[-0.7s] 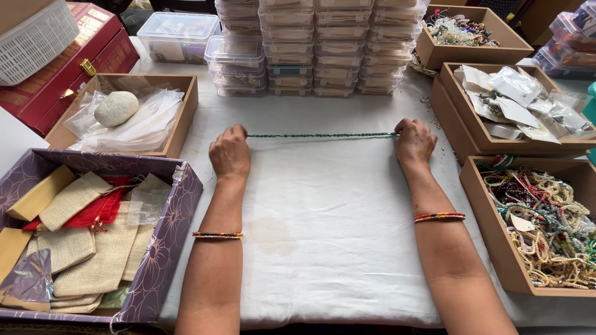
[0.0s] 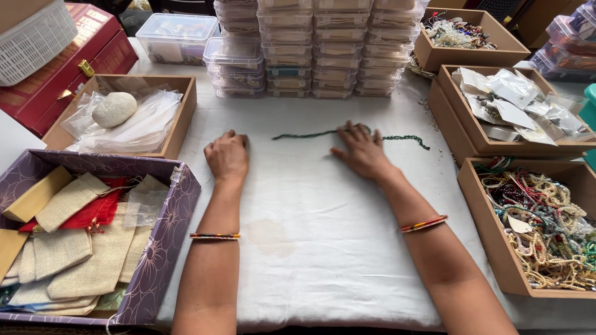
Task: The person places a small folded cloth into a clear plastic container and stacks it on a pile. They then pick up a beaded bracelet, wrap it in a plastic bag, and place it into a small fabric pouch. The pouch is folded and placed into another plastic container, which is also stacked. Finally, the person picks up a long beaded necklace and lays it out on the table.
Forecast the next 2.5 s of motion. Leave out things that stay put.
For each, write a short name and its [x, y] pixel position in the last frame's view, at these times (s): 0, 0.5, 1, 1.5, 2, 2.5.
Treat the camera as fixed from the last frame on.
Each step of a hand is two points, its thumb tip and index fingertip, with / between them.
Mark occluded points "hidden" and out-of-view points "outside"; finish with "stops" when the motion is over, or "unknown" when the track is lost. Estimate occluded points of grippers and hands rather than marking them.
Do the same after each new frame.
green beaded necklace: [335, 131] [326, 145] [329, 141] [326, 140] [326, 139] [348, 136]
left hand: [247, 142]/[246, 139] [291, 154]/[290, 141] [291, 150]/[284, 139] [280, 143]/[258, 122] [286, 148]/[259, 125] [284, 143]/[269, 123]
right hand: [330, 154]/[335, 129] [326, 155]/[325, 143] [335, 148]/[335, 139] [330, 147]/[337, 122] [380, 127]/[398, 112] [295, 145]/[303, 121]

